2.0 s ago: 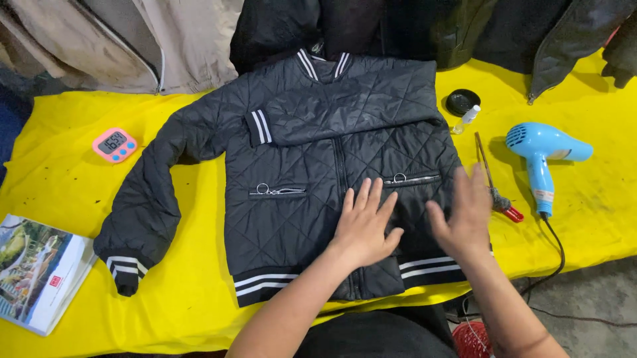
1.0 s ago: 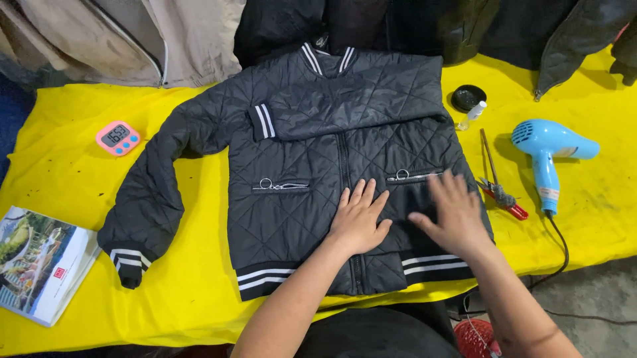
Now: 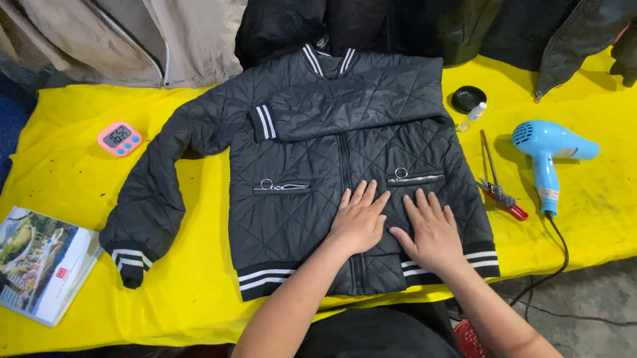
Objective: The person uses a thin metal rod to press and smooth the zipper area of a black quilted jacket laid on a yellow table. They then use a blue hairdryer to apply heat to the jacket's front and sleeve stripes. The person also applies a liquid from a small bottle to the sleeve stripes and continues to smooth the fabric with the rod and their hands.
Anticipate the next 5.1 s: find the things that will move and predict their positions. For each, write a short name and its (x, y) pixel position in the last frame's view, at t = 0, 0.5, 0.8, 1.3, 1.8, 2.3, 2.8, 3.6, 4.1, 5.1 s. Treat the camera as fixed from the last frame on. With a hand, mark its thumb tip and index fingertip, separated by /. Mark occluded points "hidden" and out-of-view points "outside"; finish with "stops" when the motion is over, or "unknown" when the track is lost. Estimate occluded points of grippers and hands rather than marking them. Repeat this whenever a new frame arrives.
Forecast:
black quilted jacket with white-striped trim: (342, 165) (342, 165) (342, 165) (342, 165) (342, 165) (342, 165) (350, 187) (350, 184) (349, 179) (348, 175)
left hand: (383, 216)/(386, 194) (365, 189)/(372, 175) (347, 176)/(358, 169) (346, 176)/(360, 170) (367, 194)/(370, 182) (345, 303)/(338, 261) (339, 277)/(340, 265) (311, 217)/(305, 220) (301, 232)/(291, 231) (252, 250)/(257, 249)
right hand: (397, 224)/(415, 190) (375, 230)/(385, 194) (362, 239)/(370, 198) (360, 247)/(369, 202) (370, 247)/(377, 208) (382, 297)/(382, 240) (384, 277)/(381, 236) (393, 206)/(400, 205) (395, 203)/(404, 203) (475, 227)/(467, 212)

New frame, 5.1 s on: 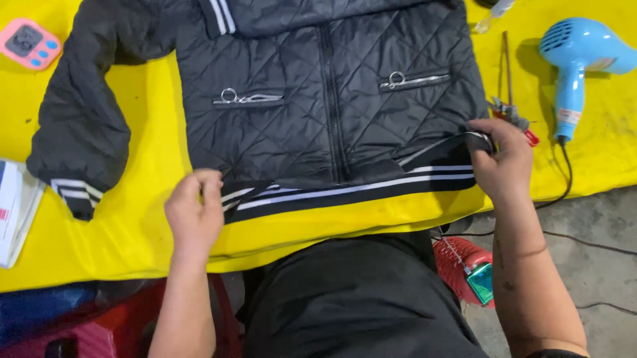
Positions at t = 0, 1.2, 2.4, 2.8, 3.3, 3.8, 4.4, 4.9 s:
black quilted jacket with white-striped trim: (328, 85) (332, 98) (315, 81) (317, 83) (321, 101) (317, 68) (324, 79) (320, 91)
left hand: (214, 177)/(221, 176) (276, 72)/(254, 86) (233, 186)/(222, 158) (163, 221)/(176, 195) (174, 199)/(185, 191) (156, 95)/(158, 117) (168, 130)/(161, 128) (289, 131)/(268, 93)
right hand: (474, 145)/(468, 127) (440, 44)/(439, 46) (439, 111)/(455, 90) (488, 165)/(466, 146) (496, 160)/(476, 139) (465, 53)/(471, 73) (487, 105)/(496, 119) (405, 94)/(429, 46)

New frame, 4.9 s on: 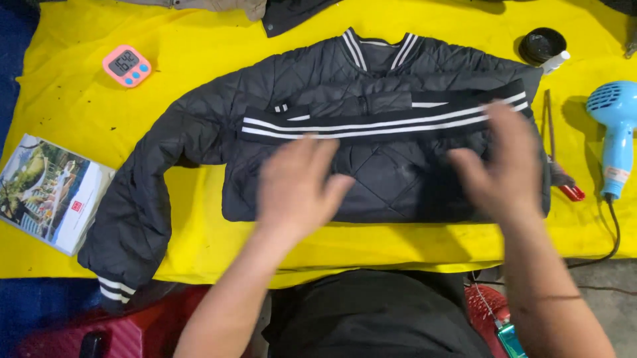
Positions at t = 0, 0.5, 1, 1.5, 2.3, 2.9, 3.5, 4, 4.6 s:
thin metal rod with cloth-wrapped tip: (550, 137) (550, 137) (550, 137) (604, 106) (620, 10) (484, 96) (498, 97) (480, 110) (454, 126)
left hand: (345, 177)/(330, 140) (356, 175)/(339, 134) (347, 172)/(330, 133) (346, 176)/(333, 136) (343, 178)/(330, 140) (377, 142)/(378, 123) (384, 143)/(380, 120) stops
right hand: (456, 152)/(484, 112) (430, 158)/(454, 127) (552, 125)/(576, 110) (605, 117)/(601, 118) (584, 24)/(583, 25) (441, 100)/(446, 101) (433, 110)/(437, 109) (433, 119)/(441, 111) (412, 126)/(419, 122)

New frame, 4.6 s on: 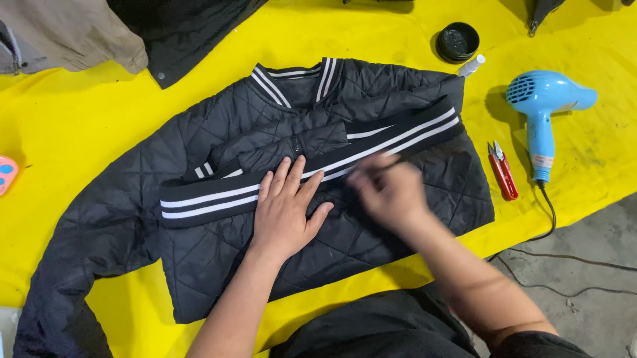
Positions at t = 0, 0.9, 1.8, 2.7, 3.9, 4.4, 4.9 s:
thin metal rod with cloth-wrapped tip: (398, 165) (450, 102) (429, 140) (397, 164) (447, 131) (452, 135) (485, 130)
left hand: (331, 204)/(321, 173) (331, 206)/(321, 174) (329, 210)/(320, 177) (327, 211)/(319, 179) (327, 211)/(316, 182) (336, 185)/(319, 157) (328, 156)/(327, 150)
right hand: (356, 173)/(363, 168) (398, 132)/(405, 123) (381, 156)/(386, 150) (350, 175)/(353, 166) (404, 143)/(411, 136) (402, 145)/(411, 138) (424, 132)/(426, 126)

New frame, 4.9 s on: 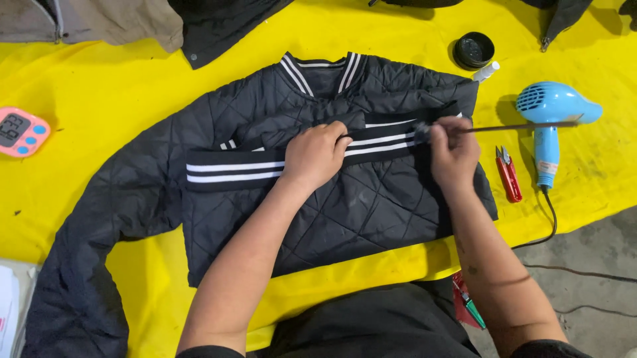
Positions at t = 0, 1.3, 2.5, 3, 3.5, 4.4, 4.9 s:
thin metal rod with cloth-wrapped tip: (495, 128) (486, 110) (445, 121) (468, 110) (470, 95) (534, 28) (515, 36)
right hand: (438, 127)/(439, 122) (432, 121)/(434, 117) (412, 123)/(413, 120) (417, 118)/(420, 113) (420, 104)/(422, 99) (537, 15)/(535, 17) (506, 38)/(500, 38)

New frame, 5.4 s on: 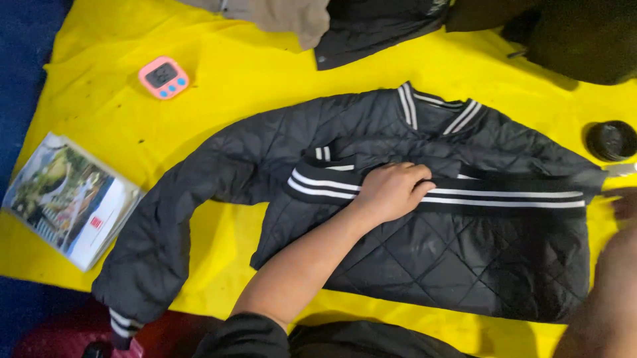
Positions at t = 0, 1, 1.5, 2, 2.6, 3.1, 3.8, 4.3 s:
thin metal rod with cloth-wrapped tip: outside (595, 207) (542, 202) (496, 194) (524, 181) (569, 207) (588, 207) (549, 213)

